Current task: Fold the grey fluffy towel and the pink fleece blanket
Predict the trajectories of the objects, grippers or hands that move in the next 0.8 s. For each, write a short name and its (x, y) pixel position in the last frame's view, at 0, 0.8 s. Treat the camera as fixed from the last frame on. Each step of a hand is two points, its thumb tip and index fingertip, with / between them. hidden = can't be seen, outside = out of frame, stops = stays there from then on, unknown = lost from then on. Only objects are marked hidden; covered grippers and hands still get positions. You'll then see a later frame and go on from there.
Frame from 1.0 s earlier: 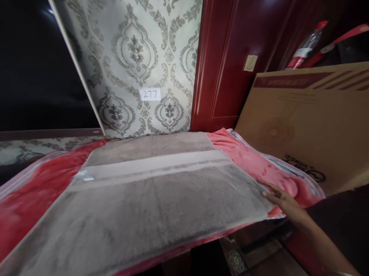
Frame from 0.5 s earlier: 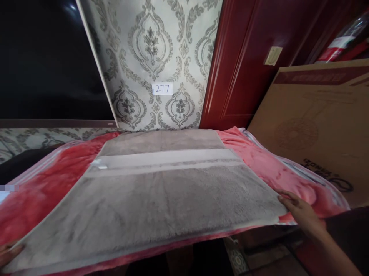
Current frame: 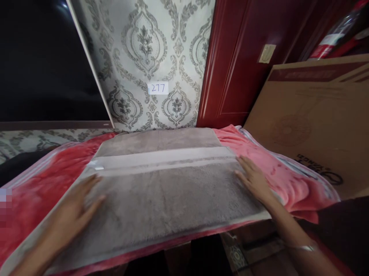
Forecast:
left hand: (118, 190)/(118, 171) (165, 186)/(168, 170)
right hand: (236, 170)/(235, 158) (211, 170)/(210, 161)

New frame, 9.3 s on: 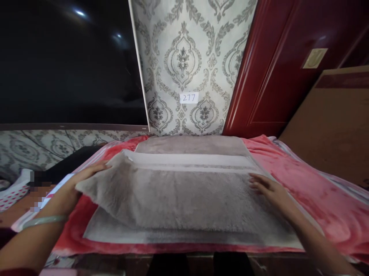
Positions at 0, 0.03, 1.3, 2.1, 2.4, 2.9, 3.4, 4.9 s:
grey fluffy towel with a pale stripe: (190, 192) (191, 192) (206, 192) stops
left hand: (115, 165)/(118, 164) (120, 161)/(124, 160) (168, 165)/(166, 159) (171, 170)/(171, 162) (173, 172)/(174, 163) (176, 174)/(176, 165) (189, 207)/(191, 187) (180, 161)/(177, 155)

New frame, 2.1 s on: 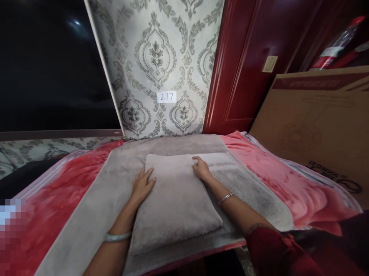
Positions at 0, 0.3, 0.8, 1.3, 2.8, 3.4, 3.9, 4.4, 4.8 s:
left hand: (153, 179)/(152, 169) (155, 180)/(156, 170) (159, 182)/(158, 171) (176, 219)/(176, 195) (162, 166)/(159, 160) (171, 189)/(169, 174) (168, 183)/(164, 171) (172, 242)/(182, 229) (167, 266)/(187, 240)
right hand: (193, 166)/(191, 159) (179, 168)/(179, 157) (178, 173)/(176, 163) (185, 220)/(181, 195) unknown

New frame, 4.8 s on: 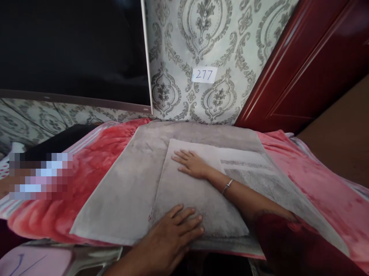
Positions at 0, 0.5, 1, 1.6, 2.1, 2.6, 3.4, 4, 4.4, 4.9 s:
grey fluffy towel with a pale stripe: (210, 186) (210, 186) (210, 186) (210, 186) (210, 186) (210, 186) (213, 190) (215, 192) (213, 184) (200, 181)
left hand: (183, 246)/(207, 231) (191, 244)/(202, 230) (192, 235)/(202, 231) (185, 243)/(203, 230) (179, 234)/(205, 228) (202, 227)/(216, 219) (218, 222)/(237, 216) (221, 231)/(245, 226) (191, 179)/(200, 172) (182, 168)/(175, 154)
right hand: (177, 170)/(171, 159) (183, 150)/(181, 143) (166, 159)/(163, 150) (172, 157)/(169, 149) (209, 166)/(206, 155) (282, 187)/(281, 177) (317, 206)/(305, 199) (316, 208)/(308, 205) (234, 167)/(222, 165) (204, 228)/(186, 202)

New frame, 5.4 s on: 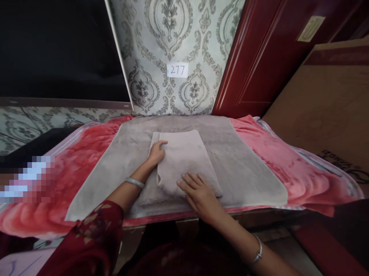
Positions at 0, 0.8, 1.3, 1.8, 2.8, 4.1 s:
left hand: (164, 151)/(167, 142) (187, 201)/(200, 187) (185, 203)/(201, 190) (176, 206)/(188, 193) (171, 199)/(180, 194) (202, 198)/(209, 187)
right hand: (189, 194)/(177, 184) (182, 165)/(174, 157) (174, 142)/(172, 137) (170, 163)/(162, 154) (158, 138)/(156, 133) (191, 135)/(189, 132)

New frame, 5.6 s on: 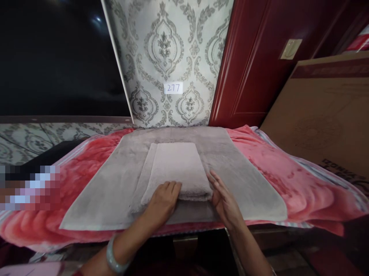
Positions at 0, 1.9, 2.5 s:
left hand: (170, 194)/(181, 186) (138, 155)/(136, 158) (142, 155)/(140, 147)
right hand: (214, 181)/(210, 171) (203, 165)/(202, 156) (202, 163)/(202, 151)

